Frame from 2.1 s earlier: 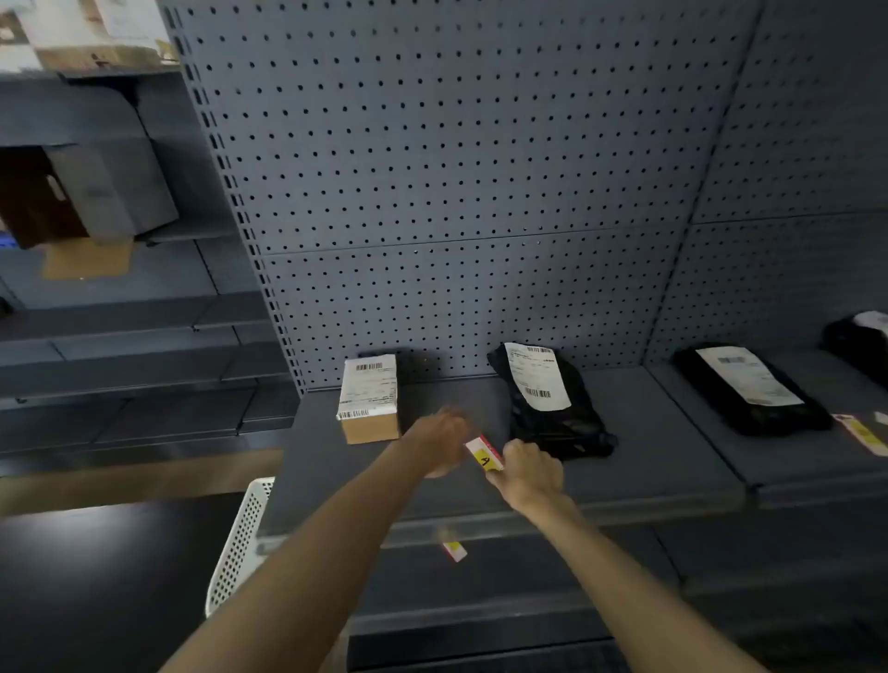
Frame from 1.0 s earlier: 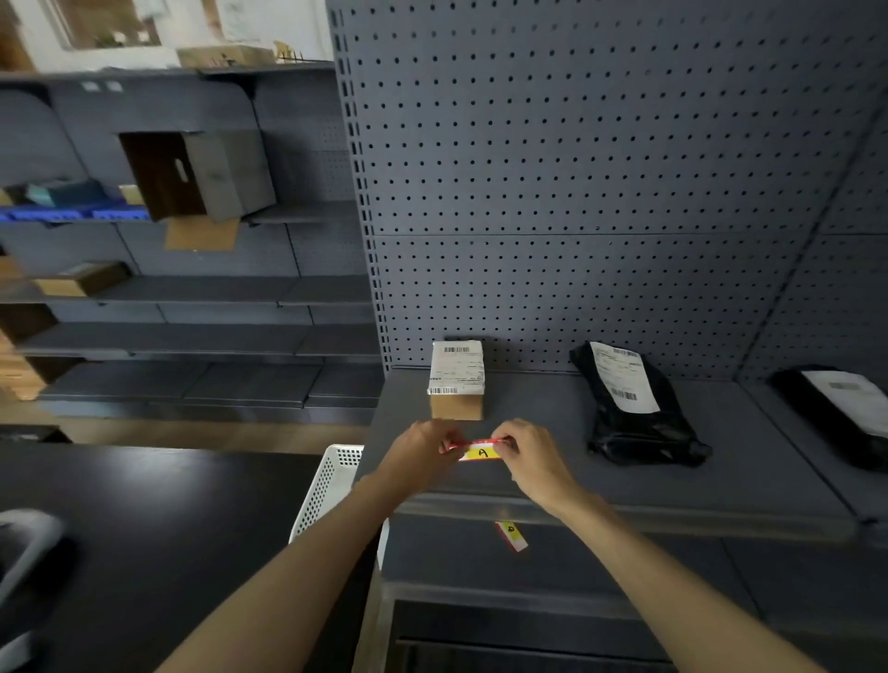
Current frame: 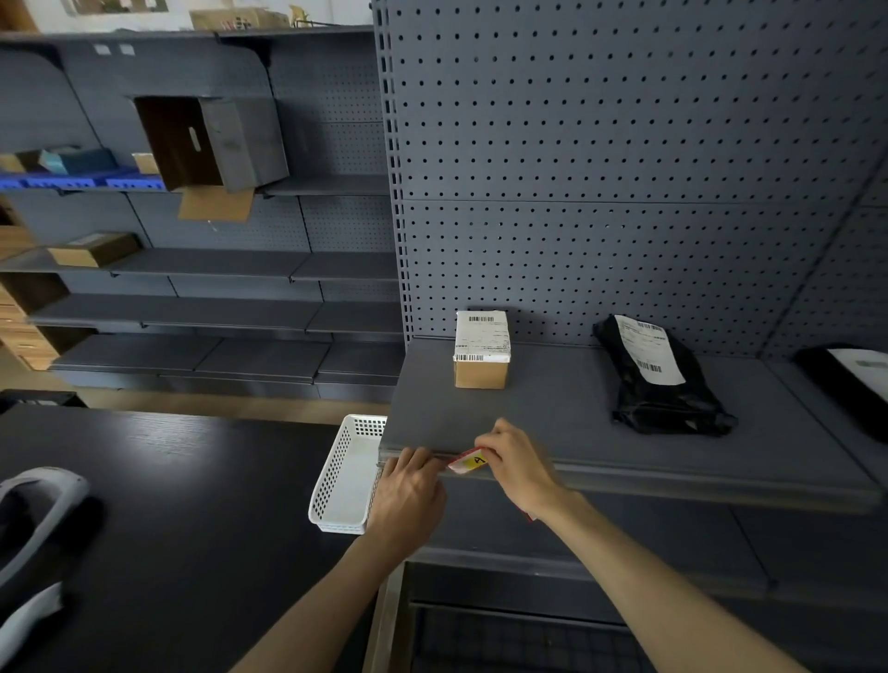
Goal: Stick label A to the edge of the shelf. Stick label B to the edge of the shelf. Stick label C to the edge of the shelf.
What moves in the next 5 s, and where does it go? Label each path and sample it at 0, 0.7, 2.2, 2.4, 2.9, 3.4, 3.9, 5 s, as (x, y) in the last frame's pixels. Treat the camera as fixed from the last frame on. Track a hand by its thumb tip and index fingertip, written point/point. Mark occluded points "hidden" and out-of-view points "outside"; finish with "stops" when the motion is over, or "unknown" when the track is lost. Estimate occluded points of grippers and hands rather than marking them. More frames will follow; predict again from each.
red and yellow label B: (532, 505) (532, 505) (554, 518) (575, 543) (689, 513) (727, 468) (698, 470) (685, 475)
left hand: (436, 486)/(446, 472) (491, 510)/(487, 509) (546, 515)/(547, 512) (564, 537)/(570, 535) (655, 511)/(656, 504) (682, 520)/(666, 475) (683, 513)/(677, 478) outside
right hand: (483, 444)/(478, 452) (561, 488)/(579, 503) (572, 516)/(571, 497) (593, 543)/(592, 542) (734, 516)/(730, 521) (772, 468)/(766, 470) (733, 461)/(725, 467) outside

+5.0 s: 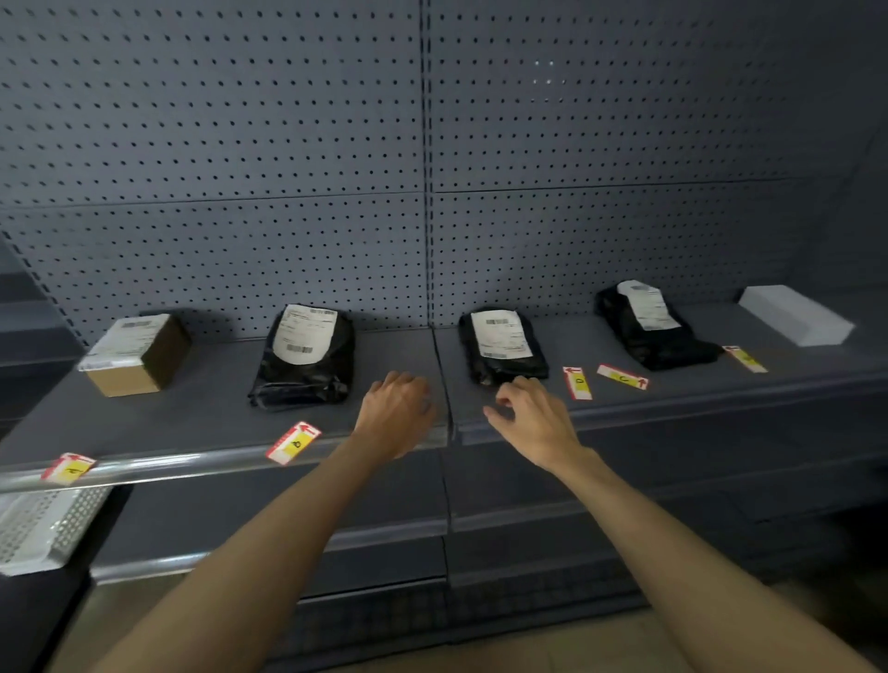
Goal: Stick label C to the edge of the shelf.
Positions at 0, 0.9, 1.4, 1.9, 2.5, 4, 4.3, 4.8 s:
red and yellow label C: (623, 376) (628, 377) (628, 368) (544, 384) (529, 410) (509, 420) stops
left hand: (428, 402)/(421, 401) (613, 372)/(617, 361) (618, 360)/(621, 355) (536, 390)/(531, 388) (507, 435)/(504, 417) (584, 381)/(558, 378) (601, 382)/(561, 373) (595, 384)/(567, 377)
right hand: (486, 404)/(501, 404) (644, 381)/(653, 377) (645, 367)/(646, 363) (574, 371)/(566, 374) (550, 399)/(544, 400) (609, 371)/(608, 369) (620, 368)/(619, 368) (629, 370)/(625, 366)

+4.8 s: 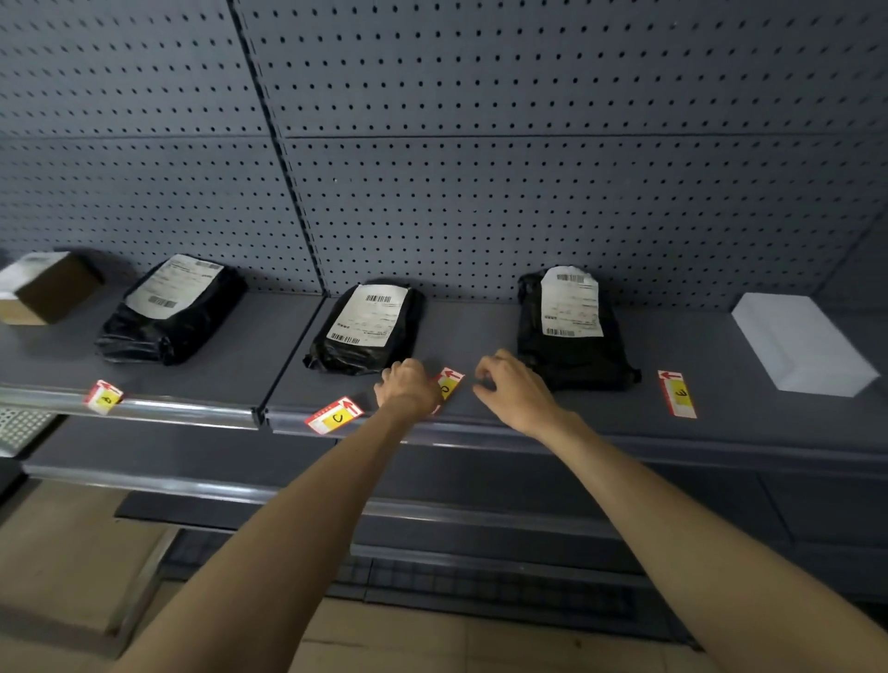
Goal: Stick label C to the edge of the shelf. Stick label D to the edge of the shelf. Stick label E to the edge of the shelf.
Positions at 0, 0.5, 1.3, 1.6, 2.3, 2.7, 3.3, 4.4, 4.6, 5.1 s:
red and yellow label D: (447, 384) (460, 381) (617, 429) (589, 424) (582, 434) (571, 431) stops
red and yellow label E: (677, 394) (677, 394) (677, 394) (677, 394) (677, 394) (677, 394) (695, 387) outside outside outside
left hand: (439, 392)/(416, 377) (453, 389)/(443, 379) (540, 454)/(542, 433) (545, 457)/(546, 427) (557, 436)/(550, 420) (678, 397)/(650, 388) (693, 401)/(656, 373) (839, 469)/(824, 453) (845, 485)/(833, 451) (848, 492)/(837, 452)
right hand: (476, 384)/(480, 376) (510, 395)/(515, 387) (650, 430)/(644, 427) (623, 423)/(616, 419) (618, 415)/(619, 399) (721, 391)/(724, 389) (750, 394)/(753, 392) outside outside outside

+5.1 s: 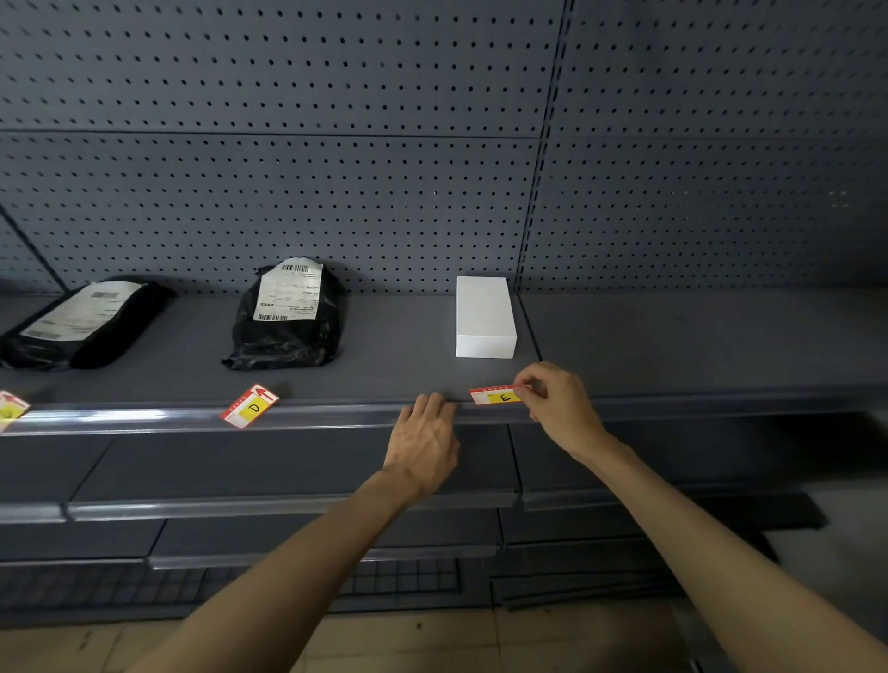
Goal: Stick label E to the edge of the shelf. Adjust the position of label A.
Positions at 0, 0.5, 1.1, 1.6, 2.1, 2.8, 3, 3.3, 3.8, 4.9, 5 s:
red and yellow label E: (497, 395) (488, 403) (467, 410) stops
left hand: (455, 434)/(457, 402) (453, 434)/(457, 405) (377, 381)/(367, 376) outside outside outside outside outside outside outside outside
right hand: (519, 389)/(517, 389) (505, 390)/(500, 395) (415, 361)/(434, 361) outside outside outside outside outside outside outside outside

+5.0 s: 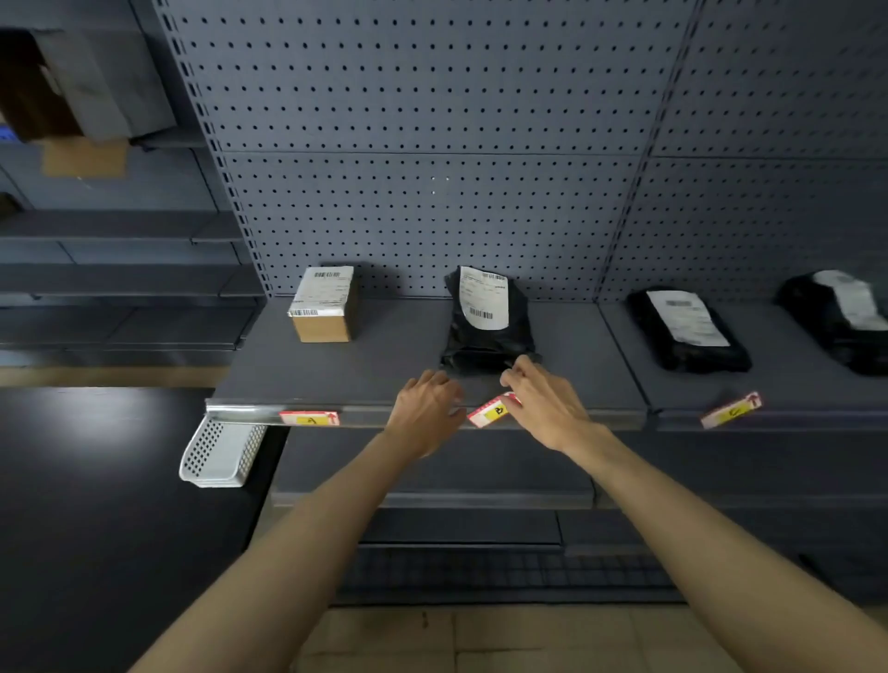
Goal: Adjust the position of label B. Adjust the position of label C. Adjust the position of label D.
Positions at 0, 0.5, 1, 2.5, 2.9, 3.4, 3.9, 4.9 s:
red and yellow label B: (493, 409) (492, 413) (488, 420) (469, 419) stops
left hand: (464, 406)/(458, 395) (471, 420)/(470, 419) (450, 435)/(460, 427) (714, 423)/(712, 411) (704, 429)/(716, 427) (822, 388)/(791, 394) outside outside
right hand: (504, 393)/(508, 382) (520, 401)/(513, 396) (523, 415)/(518, 413) (770, 407)/(756, 394) (774, 417)/(772, 418) (871, 385)/(868, 381) outside outside

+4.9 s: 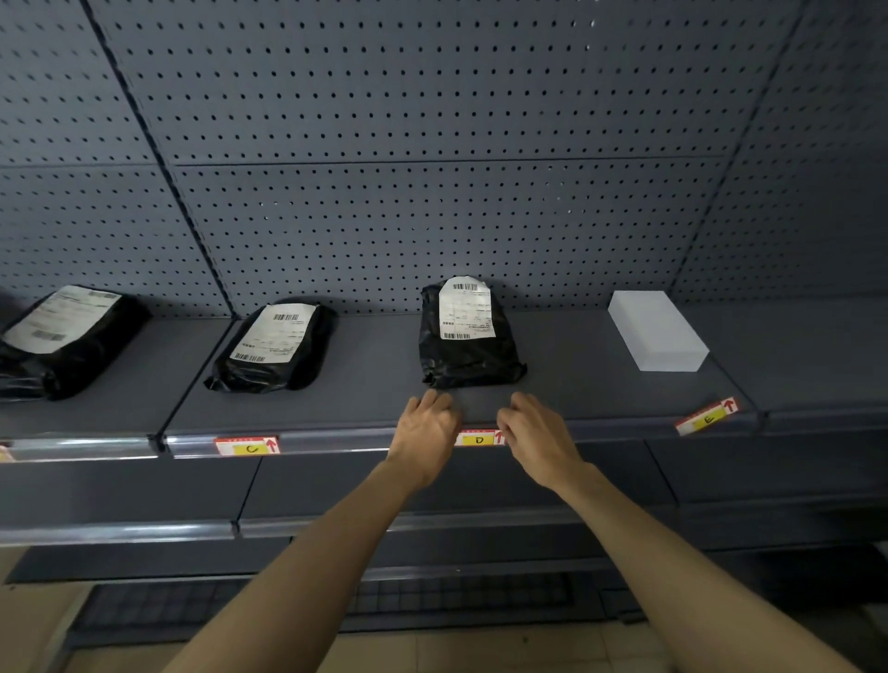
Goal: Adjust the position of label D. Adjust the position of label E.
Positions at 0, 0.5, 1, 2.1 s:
left hand: (443, 431)/(447, 432) (538, 386)/(525, 382) (698, 393)/(673, 388) (689, 416)/(683, 409)
right hand: (509, 428)/(509, 431) (587, 390)/(596, 387) (747, 391)/(750, 385) (750, 417)/(739, 413)

